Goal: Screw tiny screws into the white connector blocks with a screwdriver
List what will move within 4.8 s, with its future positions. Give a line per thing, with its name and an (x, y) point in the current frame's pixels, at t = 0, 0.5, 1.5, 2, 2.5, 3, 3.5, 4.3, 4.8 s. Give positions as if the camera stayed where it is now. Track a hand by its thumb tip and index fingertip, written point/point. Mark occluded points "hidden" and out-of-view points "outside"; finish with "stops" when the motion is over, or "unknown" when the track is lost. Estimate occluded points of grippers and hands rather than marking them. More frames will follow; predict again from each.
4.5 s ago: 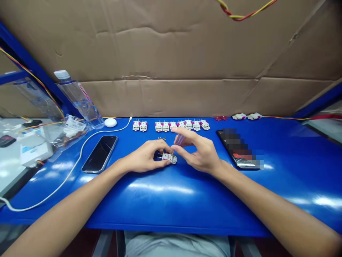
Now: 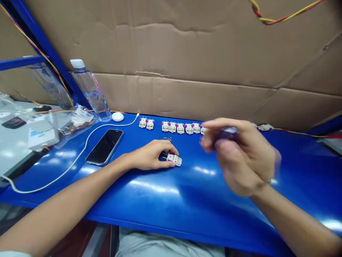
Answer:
small purple-handled screwdriver: (226, 134) (192, 142) (184, 143) stops
right hand: (209, 142)/(195, 129) (185, 143)/(186, 138) (181, 149)/(178, 129) (183, 147)/(181, 131) (184, 147)/(178, 129) (181, 150)/(175, 134) (183, 148)/(177, 135) (183, 148)/(179, 134) (184, 148)/(181, 129)

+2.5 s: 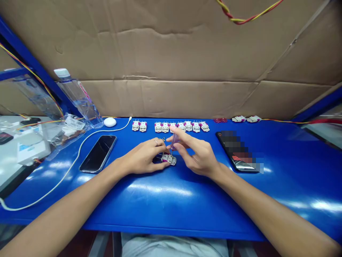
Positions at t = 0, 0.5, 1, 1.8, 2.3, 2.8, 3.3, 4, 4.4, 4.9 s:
right hand: (175, 147)/(166, 129) (172, 150)/(164, 135) (173, 148)/(166, 135) (174, 148)/(167, 134) (174, 147)/(169, 129) (176, 147)/(169, 130) (172, 148)/(168, 132) (175, 146)/(170, 131) (174, 147)/(168, 133) (176, 146)/(173, 131)

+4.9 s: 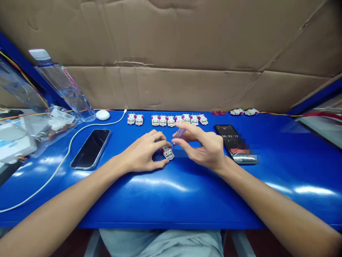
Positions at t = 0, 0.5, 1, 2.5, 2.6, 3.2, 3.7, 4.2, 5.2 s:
small purple-handled screwdriver: (178, 135) (178, 137) (178, 142) (175, 141) (175, 142) (178, 131) (178, 132) (178, 132) (179, 135)
white and magenta connector block: (168, 153) (167, 153) (155, 153) (146, 120) stops
white and magenta connector block: (156, 121) (156, 121) (156, 121) (156, 121) (155, 120) (154, 145) (155, 153) (165, 158) (165, 157)
left hand: (167, 159)/(170, 151) (171, 159)/(170, 150) (158, 159)/(158, 149) (155, 126)/(158, 114) (155, 126)/(158, 115) (155, 151)/(159, 142) (152, 159)/(160, 148) (164, 165)/(161, 154) (160, 141)/(160, 141)
right hand: (175, 141)/(172, 124) (175, 143)/(169, 126) (172, 147)/(173, 127) (171, 148)/(167, 132) (171, 148)/(166, 131) (173, 135)/(174, 130) (173, 135)/(174, 131) (174, 135)/(175, 129) (175, 140)/(178, 130)

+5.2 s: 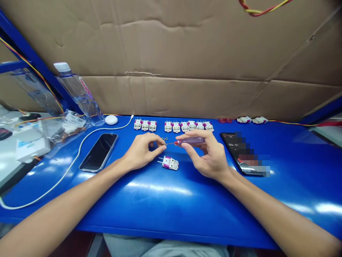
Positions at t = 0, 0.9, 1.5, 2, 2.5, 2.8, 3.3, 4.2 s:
small purple-handled screwdriver: (185, 142) (182, 140) (175, 146) (182, 142) (180, 141) (180, 147) stops
left hand: (165, 147)/(166, 147) (174, 159)/(172, 162) (173, 161)/(173, 162) (170, 162)/(174, 160) (170, 163)/(173, 162) (172, 167)/(174, 162) stops
right hand: (181, 147)/(185, 137) (178, 150)/(183, 122) (178, 153)/(169, 135) (182, 150)/(181, 128) (181, 149)/(178, 129) (177, 156)/(176, 136) (176, 153)/(177, 131) (176, 151)/(175, 132)

